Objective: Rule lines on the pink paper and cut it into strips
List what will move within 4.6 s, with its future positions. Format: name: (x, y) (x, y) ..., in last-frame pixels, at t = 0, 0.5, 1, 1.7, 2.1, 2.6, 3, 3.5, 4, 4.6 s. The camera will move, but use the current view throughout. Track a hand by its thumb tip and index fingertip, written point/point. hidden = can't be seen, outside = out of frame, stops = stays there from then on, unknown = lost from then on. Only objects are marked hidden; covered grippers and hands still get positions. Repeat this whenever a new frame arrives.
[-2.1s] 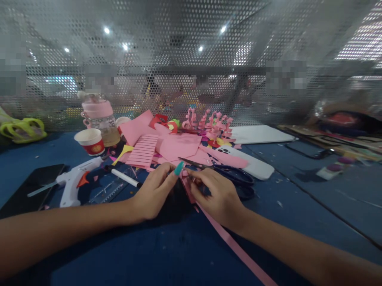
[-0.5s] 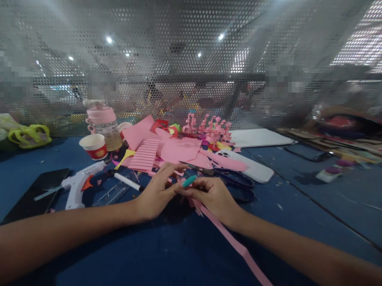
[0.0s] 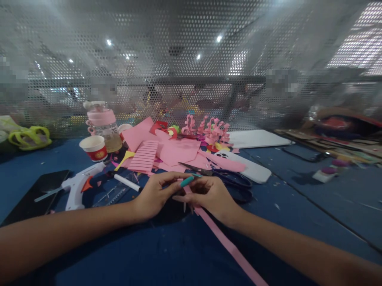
long pink paper strip: (216, 231) (217, 230) (218, 231) (218, 231) (218, 232) (220, 233) (219, 232) (221, 232) (220, 233) (224, 233)
left hand: (187, 182)/(193, 180) (184, 175)/(182, 168) (184, 174)/(178, 169) (184, 177)/(180, 167) (182, 175)/(175, 164) (182, 174)/(172, 164) (179, 164)/(172, 175) (179, 166)/(171, 179) (179, 169)/(173, 181) (190, 183)/(191, 182)
right hand: (177, 199)/(186, 196) (176, 195)/(183, 199) (175, 199)/(187, 201) (174, 200)/(186, 201) (174, 199)/(188, 201) (174, 199)/(190, 205) (178, 192)/(187, 199) (176, 196)/(187, 201) (178, 189)/(182, 196) (177, 193)/(177, 196)

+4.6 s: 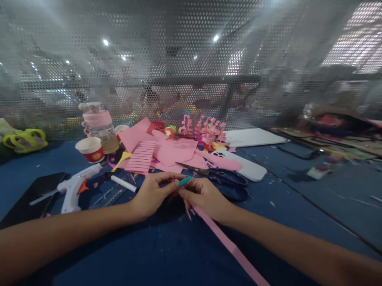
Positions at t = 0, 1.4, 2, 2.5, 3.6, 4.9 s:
left hand: (185, 183)/(187, 182) (182, 182)/(170, 164) (183, 183)/(175, 169) (184, 181)/(177, 193) (185, 183)/(179, 195) (174, 171)/(168, 186)
right hand: (172, 193)/(173, 197) (189, 169)/(185, 193) (175, 183)/(182, 194) (178, 180)/(183, 192) (177, 182)/(182, 195) (184, 181)/(180, 188)

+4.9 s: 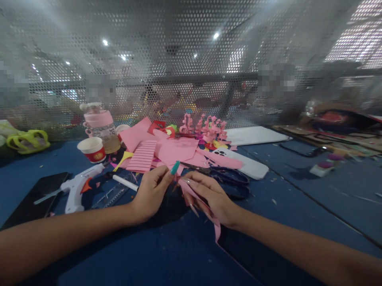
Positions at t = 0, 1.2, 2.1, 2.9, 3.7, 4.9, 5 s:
left hand: (175, 170)/(170, 184) (181, 171)/(182, 177) (174, 169)/(174, 181) (183, 178)/(180, 166) (177, 171)/(176, 172) (178, 175)/(176, 176) (178, 174)/(175, 176)
right hand: (185, 180)/(181, 186) (183, 177)/(179, 183) (177, 181)/(175, 190) (176, 184)/(177, 195) (180, 178)/(181, 195) (183, 174)/(183, 189) (182, 174)/(183, 189)

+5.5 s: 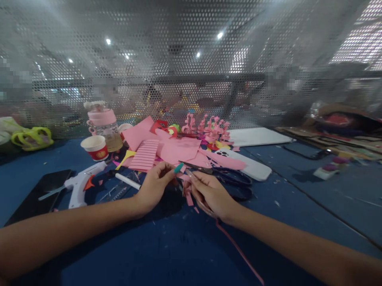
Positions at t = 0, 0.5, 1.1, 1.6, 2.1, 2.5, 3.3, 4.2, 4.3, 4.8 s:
long pink paper strip: (218, 226) (216, 223) (213, 226) (200, 230) (204, 230) (207, 230) (211, 230) (234, 231) (234, 231) (224, 230)
left hand: (181, 169)/(177, 172) (179, 163)/(172, 174) (190, 174)/(180, 188) (182, 174)/(180, 186) (182, 174)/(180, 187) (183, 175)/(180, 187) (191, 180)/(185, 191) (184, 177)/(191, 169) (186, 181)/(192, 172) (183, 177)/(186, 172)
right hand: (186, 172)/(187, 187) (186, 171)/(188, 185) (185, 168)/(186, 183) (181, 171)/(186, 186) (182, 172)/(187, 187) (182, 172)/(188, 186) (183, 175)/(187, 185) (177, 193)/(188, 193) stops

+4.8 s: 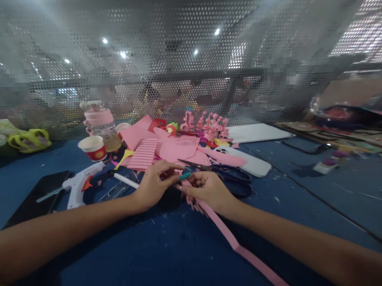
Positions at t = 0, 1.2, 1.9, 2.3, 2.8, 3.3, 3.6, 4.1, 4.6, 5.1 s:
long pink paper strip: (223, 228) (232, 228) (236, 218) (236, 219) (234, 221) (233, 222) (233, 221) (236, 219) stops
left hand: (182, 175)/(184, 171) (183, 174)/(178, 176) (182, 173)/(180, 173) (188, 182)/(182, 173) (191, 180)/(180, 179) (186, 177)/(177, 178) (183, 177)/(174, 179) (189, 176)/(177, 176) stops
right hand: (173, 192)/(184, 191) (177, 190)/(193, 189) (179, 189)/(195, 187) (182, 189)/(194, 188) (179, 195)/(185, 190) (179, 195)/(193, 190) (179, 192)/(193, 190) (182, 194)/(197, 186) (182, 189)/(196, 188) (181, 188)/(196, 188)

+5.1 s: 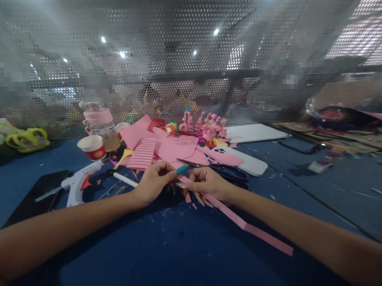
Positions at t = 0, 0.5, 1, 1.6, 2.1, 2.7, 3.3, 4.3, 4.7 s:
long pink paper strip: (233, 216) (234, 217) (234, 218) (234, 217) (234, 217) (234, 217) (204, 233) stops
left hand: (186, 172)/(174, 175) (186, 175)/(178, 173) (186, 173)/(173, 178) (188, 173)/(176, 177) (185, 170)/(170, 177) (190, 174)/(174, 179) (197, 198)/(183, 195) (195, 196)/(185, 192) (195, 191)/(184, 190)
right hand: (180, 186)/(194, 187) (181, 187)/(192, 185) (180, 188)/(193, 187) (182, 186)/(195, 185) (181, 187)/(194, 186) (182, 188)/(195, 184) (179, 182)/(186, 188) (179, 182)/(189, 186) (182, 178)/(192, 184)

